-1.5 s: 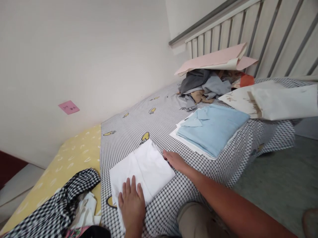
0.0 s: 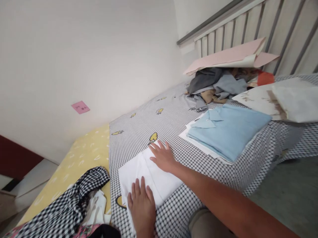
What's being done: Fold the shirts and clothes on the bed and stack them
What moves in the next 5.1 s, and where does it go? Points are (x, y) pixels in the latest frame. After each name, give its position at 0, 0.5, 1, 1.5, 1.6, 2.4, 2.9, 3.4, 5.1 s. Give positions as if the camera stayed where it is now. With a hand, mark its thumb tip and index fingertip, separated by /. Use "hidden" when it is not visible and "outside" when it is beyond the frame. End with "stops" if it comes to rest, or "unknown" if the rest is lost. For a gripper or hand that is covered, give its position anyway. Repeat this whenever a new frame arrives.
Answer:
white collared shirt: (149, 176) (152, 175) (150, 176) (151, 178) (152, 177) (150, 176) (150, 175) (153, 174) (220, 186)
left hand: (145, 189)/(141, 179) (146, 189)/(143, 178) (146, 189)/(142, 179) (131, 209)/(131, 198) (133, 211)/(131, 199) (134, 207)/(128, 197) (135, 206)/(128, 196) (158, 193)/(155, 176) (233, 234)/(222, 207)
right hand: (152, 156)/(149, 147) (161, 162)/(159, 153) (176, 170)/(170, 162) (176, 169)/(171, 162) (177, 169)/(171, 161) (176, 167)/(171, 160) (177, 167)/(171, 160) (179, 161)/(174, 154) (174, 213)/(169, 202)

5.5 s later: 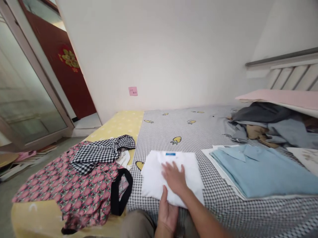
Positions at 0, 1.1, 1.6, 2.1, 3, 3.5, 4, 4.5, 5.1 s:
white collared shirt: (172, 177) (172, 176) (173, 178) (180, 179) (179, 180) (176, 181) (180, 180) stops
left hand: (167, 181)/(172, 172) (154, 178)/(151, 180) (154, 178)/(151, 181) unknown
right hand: (164, 171)/(162, 165) (214, 194)/(210, 191) (188, 170)/(187, 167) (205, 169)/(204, 171) (150, 168)/(152, 166) (152, 160)/(158, 160) (153, 167)/(152, 159) (195, 162)/(192, 156) (191, 166)/(189, 161)

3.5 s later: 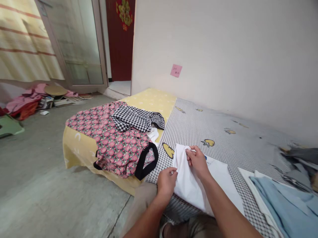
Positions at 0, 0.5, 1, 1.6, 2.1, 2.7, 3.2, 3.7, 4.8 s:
white collared shirt: (205, 180) (207, 181) (203, 178) (205, 179) (203, 179) (204, 180) (203, 179) (196, 178) (196, 175)
left hand: (175, 172)/(176, 171) (174, 170)/(174, 178) (174, 170)/(172, 179) (176, 178)/(171, 186) (188, 190)/(179, 189) (182, 187)/(168, 192) (174, 181)/(167, 186) (164, 179)/(158, 182) (192, 162)/(189, 152)
right hand: (185, 148)/(189, 150) (179, 154)/(179, 146) (229, 173)/(225, 165) (219, 174)/(217, 167) (219, 175)/(217, 168) (219, 175)/(217, 168) (220, 174)/(218, 168) (220, 174)/(218, 168) (269, 202)/(256, 191)

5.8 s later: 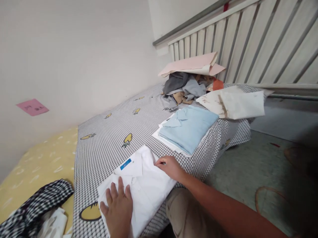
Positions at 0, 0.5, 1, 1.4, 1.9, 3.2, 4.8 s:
white collared shirt: (139, 188) (139, 188) (141, 188) (142, 188) (143, 190) (142, 195) (138, 195)
left hand: (126, 188)/(118, 180) (125, 188)/(118, 180) (125, 190)/(119, 180) (126, 190)/(119, 181) (127, 191)/(120, 181) outside (108, 229)/(108, 220)
right hand: (157, 165)/(154, 168) (154, 165)/(157, 168) (150, 153)/(152, 155) (153, 154)/(151, 150) (146, 165)/(142, 156) (149, 161)/(147, 155) (174, 190)/(167, 190)

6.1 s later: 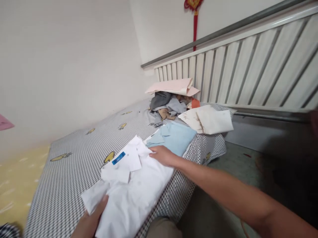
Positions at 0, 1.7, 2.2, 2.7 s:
white collared shirt: (133, 186) hidden (169, 140) (169, 142)

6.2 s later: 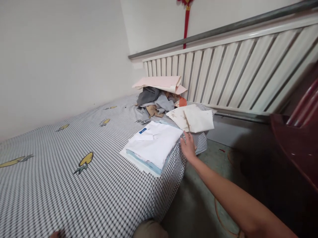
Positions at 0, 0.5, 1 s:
right hand: (182, 138)/(183, 131) (153, 157)/(147, 146) (86, 221)/(88, 204)

